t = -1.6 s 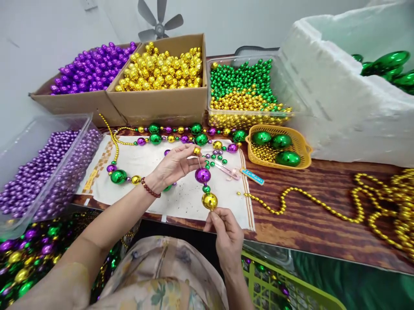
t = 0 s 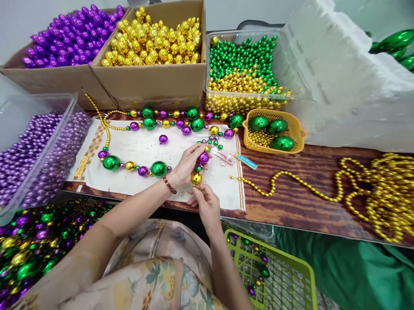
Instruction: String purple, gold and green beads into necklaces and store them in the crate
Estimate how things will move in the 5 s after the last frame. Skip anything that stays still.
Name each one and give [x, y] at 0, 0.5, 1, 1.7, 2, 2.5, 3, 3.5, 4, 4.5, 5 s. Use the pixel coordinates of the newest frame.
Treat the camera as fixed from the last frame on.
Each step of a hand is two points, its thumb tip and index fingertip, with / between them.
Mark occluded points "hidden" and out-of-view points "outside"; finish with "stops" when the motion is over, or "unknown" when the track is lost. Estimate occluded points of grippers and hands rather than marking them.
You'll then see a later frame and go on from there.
long beading needle: [202, 165] [223, 178] [253, 177] [332, 176] [364, 212] outside [271, 207] [262, 203] [250, 180] [217, 176] [216, 177]
medium gold bead: [197, 178] [193, 188] [193, 191] [192, 178] [181, 170] [177, 166] [180, 168] stops
small green bead: [199, 169] [202, 184] [202, 181] [201, 177] [189, 169] stops
medium purple bead: [203, 158] [212, 182] [214, 187] [214, 178] [200, 172] [198, 171] stops
small gold bead: [207, 149] [224, 178] [227, 185] [228, 178] [212, 172] [208, 173] [205, 174] stops
large green bead: [258, 123] [258, 123] [258, 123] [258, 123] [258, 123] [258, 123] [258, 123] [265, 125] [242, 141] [213, 139] [212, 138]
left hand: [208, 145]/[211, 147] [229, 175]/[226, 181] [235, 183]/[228, 187] [235, 180]/[229, 180] [218, 174]/[212, 176] [203, 176]/[202, 175] [257, 130]/[255, 127] [267, 128]/[270, 120] [253, 143]/[250, 127] [211, 131]/[216, 132] [211, 131]/[212, 129]
right hand: [196, 187]/[195, 191] [231, 170]/[233, 173] [247, 175]/[246, 177] [290, 179]/[293, 184] [349, 201]/[367, 212] outside [285, 211]/[280, 206] [269, 212]/[260, 208] [248, 201]/[242, 196] [222, 202]/[215, 196] [219, 202]/[213, 197]

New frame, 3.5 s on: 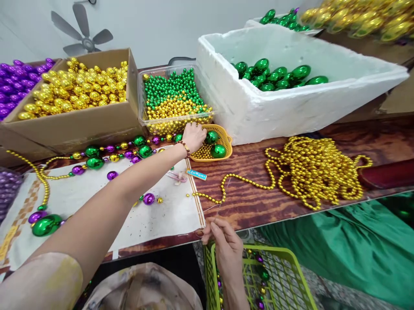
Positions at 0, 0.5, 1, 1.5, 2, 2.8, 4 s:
long beading needle: [207, 215] [190, 196] [161, 202] [161, 203] [162, 201] [163, 203] [173, 195]
large green bead: [202, 138] [174, 161] [148, 167] [146, 167] [145, 168] [150, 184] [177, 202]
left hand: [202, 141]/[202, 134] [175, 165]/[174, 149] [136, 163]/[147, 160] [134, 164]/[141, 159] [136, 168]/[139, 160] [143, 190]/[145, 174] [155, 164]/[156, 162]
right hand: [212, 224]/[208, 221] [191, 220]/[187, 215] [169, 230]/[162, 226] [167, 231]/[162, 226] [168, 228]/[162, 223] [165, 219]/[160, 216] [178, 217]/[178, 218]

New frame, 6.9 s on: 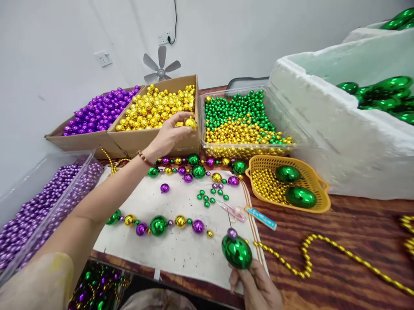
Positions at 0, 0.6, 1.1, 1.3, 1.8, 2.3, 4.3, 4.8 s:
partly strung bead necklace: [158, 226] [158, 226] [158, 226] [158, 226] [158, 226] [158, 226] [158, 234] [157, 232]
long beading needle: [233, 237] [221, 227] [221, 228] [223, 226] [227, 229] [259, 249] hidden outside
large green bead: [236, 251] [229, 256] [226, 254] [226, 250] [226, 253] [221, 271] [210, 259] [218, 268]
small light purple bead: [232, 233] [221, 228] [221, 227] [222, 224] [226, 227] [237, 252] hidden hidden
medium gold bead: [191, 125] [211, 200] [214, 208] [219, 220] [228, 215] [250, 253] [224, 231] [210, 232]
left hand: [191, 129]/[194, 117] [207, 189]/[211, 190] [215, 201]/[218, 190] [222, 217]/[226, 200] [231, 203]/[235, 203] [267, 245]/[259, 252] [229, 220]/[234, 223] [211, 221]/[215, 226]
right hand: [236, 262]/[231, 267] [235, 271]/[230, 278] [230, 266]/[226, 274] [229, 262]/[225, 269] [224, 260]/[222, 265] [258, 238]/[259, 238] unknown

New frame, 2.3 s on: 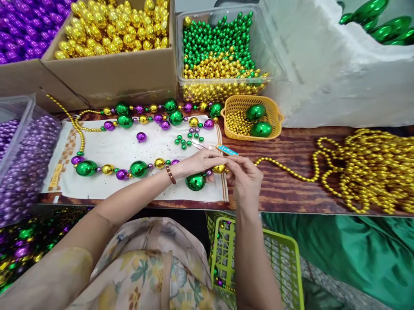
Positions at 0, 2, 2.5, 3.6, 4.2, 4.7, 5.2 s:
long beading needle: [226, 167] hidden [314, 187] [243, 150] [199, 156] [197, 156] [204, 156]
large green bead: [196, 181] [189, 175] [196, 182] stops
small light purple bead: [209, 172] hidden hidden [202, 168] stops
medium gold bead: [219, 168] [201, 157] [189, 163] [193, 166] stops
small green bead: hidden hidden hidden [182, 141] [178, 131] [178, 134] [202, 153]
left hand: [233, 162]/[226, 169] [204, 152]/[208, 154] [189, 158]/[193, 161] [176, 144]/[181, 143] [177, 128]/[183, 127] [179, 128]/[185, 130] [190, 136]/[199, 148]
right hand: [226, 159]/[227, 160] [386, 210]/[394, 205] [289, 194]/[294, 184] [226, 177]/[227, 172] [215, 178]/[208, 174] [215, 177]/[207, 174] [214, 173]/[208, 172]

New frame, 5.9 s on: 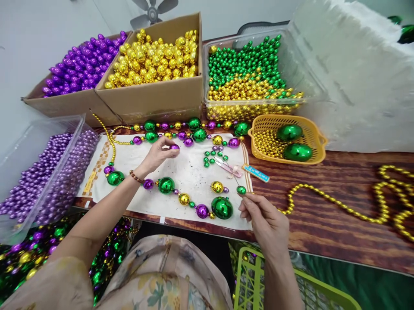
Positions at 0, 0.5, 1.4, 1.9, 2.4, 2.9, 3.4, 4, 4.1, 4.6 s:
long beading needle: [234, 177] [229, 174] [226, 176] [234, 172] [252, 178] [250, 169] [256, 175] [259, 174] [255, 171] [232, 168]
small green bead: [241, 190] [239, 191] [235, 191] [239, 186] [252, 189] [251, 190] [255, 195] [257, 193] [254, 190] [245, 192]
medium purple bead: [174, 149] [207, 148] [208, 143] [232, 152] [253, 176] [251, 179] [256, 184] [258, 181] [254, 179] [238, 179]
small gold bead: hidden hidden hidden hidden hidden hidden hidden [239, 78] [251, 76] [215, 135]
left hand: [180, 151]/[176, 145] [209, 142]/[209, 141] [208, 129]/[212, 137] [235, 144]/[237, 142] [265, 179]/[260, 166] [204, 132]/[206, 137] [227, 94]/[232, 94] [239, 81]/[239, 82] [248, 83]/[249, 85] [216, 130]/[222, 132]
right hand: [244, 199]/[239, 198] [244, 200]/[236, 198] [241, 200]/[233, 198] [241, 194]/[234, 192] [252, 193]/[250, 193] [251, 195]/[247, 197] [255, 199]/[249, 202] [256, 197]/[251, 200] [256, 195]/[251, 199] [249, 198]/[246, 204]

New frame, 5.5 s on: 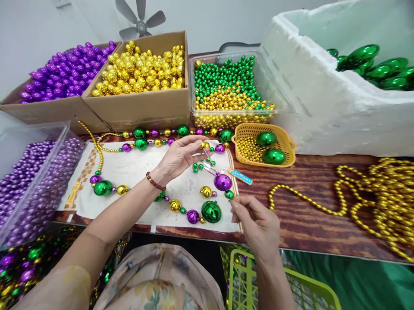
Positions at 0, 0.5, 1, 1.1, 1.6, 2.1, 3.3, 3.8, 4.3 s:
partly strung bead necklace: [160, 195] [160, 195] [160, 195] [160, 195] [160, 195] [155, 197] [144, 191] [143, 191] [143, 197]
long beading needle: [217, 172] [212, 149] [258, 150] [286, 143] [278, 145] [369, 90] [183, 138] [189, 143] [206, 158]
small green bead: [229, 195] [213, 171] hidden hidden hidden hidden [191, 183] stops
medium purple bead: [223, 182] [213, 161] [225, 168] [223, 170] [215, 172] [201, 178] [182, 182] stops
small gold bead: [204, 145] [214, 147] hidden hidden hidden hidden [176, 178] stops
left hand: [203, 142]/[205, 138] [215, 140]/[218, 145] [242, 157]/[239, 163] [240, 158]/[239, 165] [233, 163]/[230, 169] [214, 170]/[212, 175] [87, 121]/[85, 121] [55, 129]/[52, 137] [34, 137]/[35, 142]
right hand: [232, 200]/[230, 207] [213, 177]/[212, 181] [262, 145]/[262, 147] [272, 143]/[272, 146] [251, 152]/[252, 152] [304, 125]/[299, 142] [181, 165]/[183, 166] [187, 167]/[186, 167] [202, 170]/[203, 168]

